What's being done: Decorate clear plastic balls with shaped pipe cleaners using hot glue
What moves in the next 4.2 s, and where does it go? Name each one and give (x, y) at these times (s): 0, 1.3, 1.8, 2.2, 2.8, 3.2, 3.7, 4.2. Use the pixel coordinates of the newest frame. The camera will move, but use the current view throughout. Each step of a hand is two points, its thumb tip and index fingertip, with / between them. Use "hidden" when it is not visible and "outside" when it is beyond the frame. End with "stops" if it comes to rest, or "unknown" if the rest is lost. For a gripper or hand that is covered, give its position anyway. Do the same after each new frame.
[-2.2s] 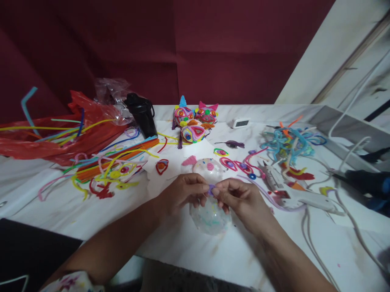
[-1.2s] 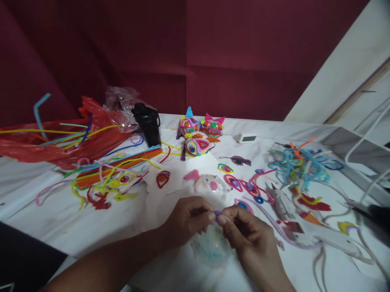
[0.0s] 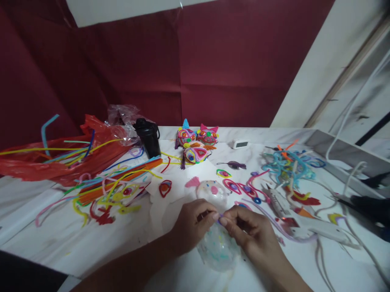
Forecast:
small purple pipe cleaner coil: (220, 218) (217, 212) (215, 209) (213, 206) (213, 207) (214, 208) (215, 208) (218, 211)
left hand: (218, 214)/(217, 223) (212, 210)/(211, 220) (209, 206)/(210, 217) (208, 203)/(209, 212) (208, 204)/(208, 213) (208, 204)/(209, 213) (210, 206)/(209, 214) (214, 208)/(212, 217)
right hand: (219, 223)/(226, 229) (216, 215)/(216, 216) (243, 176)/(239, 177) (242, 150)/(243, 145) (236, 155)/(237, 152) (243, 164)/(243, 167) (247, 165)/(248, 171) (269, 203)/(266, 203)

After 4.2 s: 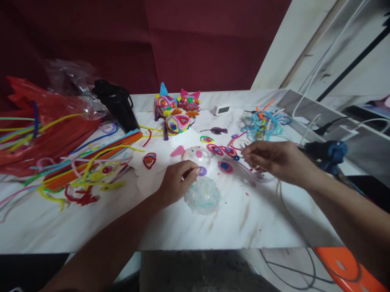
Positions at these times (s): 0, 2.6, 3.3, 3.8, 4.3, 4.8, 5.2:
white hot glue gun: (259, 171) (283, 212) (265, 210) (265, 207) (266, 209) (266, 209) (271, 210)
left hand: (198, 170)/(197, 178) (201, 173)/(193, 180) (200, 176)/(193, 184) stops
right hand: (246, 156)/(243, 158) (284, 239)/(267, 232) (264, 227)/(254, 231) (265, 228)/(255, 231) (266, 229)/(253, 226) (265, 233)/(253, 222) (267, 239)/(254, 221)

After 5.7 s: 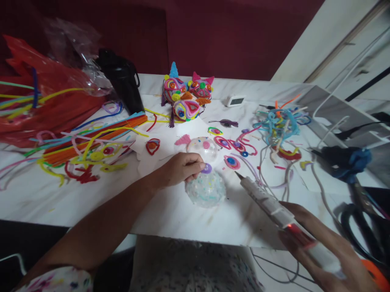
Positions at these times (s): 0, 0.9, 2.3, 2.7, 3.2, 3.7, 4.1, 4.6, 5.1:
small purple pipe cleaner coil: (207, 169) (207, 168) (207, 168) (207, 167) (207, 167) (211, 177) (211, 181) stops
white hot glue gun: (286, 223) (261, 182) hidden hidden hidden hidden hidden hidden (284, 195)
left hand: (207, 167)/(198, 175) (206, 166)/(198, 174) (206, 165)/(199, 174) (205, 165)/(199, 173) (205, 165)/(199, 174) (209, 174)/(203, 182) (210, 176)/(203, 184) (208, 181)/(207, 177) (207, 186)/(208, 178)
right hand: (288, 242)/(278, 210) (274, 193)/(265, 183) (216, 184)/(213, 182) (214, 183)/(213, 183) (218, 184)/(214, 181) (218, 180)/(217, 181) (214, 180)/(219, 187) stops

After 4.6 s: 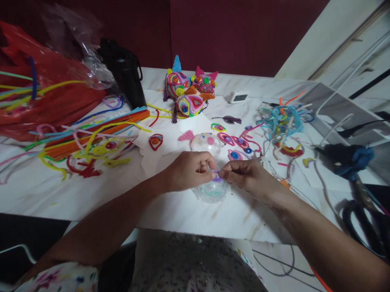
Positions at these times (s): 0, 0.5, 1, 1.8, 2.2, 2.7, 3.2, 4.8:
white hot glue gun: hidden (290, 189) (290, 189) (290, 189) (290, 189) (290, 189) (264, 178) (284, 210)
left hand: (213, 176)/(212, 172) (212, 181)/(214, 173) (213, 180)/(213, 174) (211, 179)/(212, 174) (210, 178)/(215, 175) (211, 177)/(217, 180) stops
right hand: (217, 174)/(225, 181) (217, 174)/(224, 181) (221, 174)/(224, 180) (224, 179)/(217, 178) (224, 179)/(216, 177) (226, 178)/(219, 177) (293, 200)/(276, 184) (284, 240)/(268, 227)

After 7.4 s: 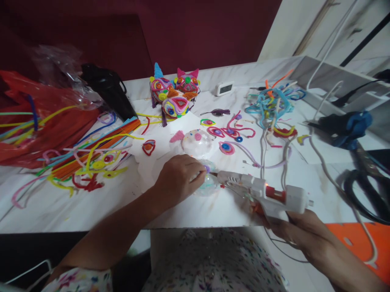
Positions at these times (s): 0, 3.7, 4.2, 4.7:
white hot glue gun: (266, 191) (262, 172) (258, 164) (254, 162)
right hand: (267, 218)/(260, 221) (268, 200)/(273, 195) (264, 194)/(275, 189) (267, 190)/(277, 185)

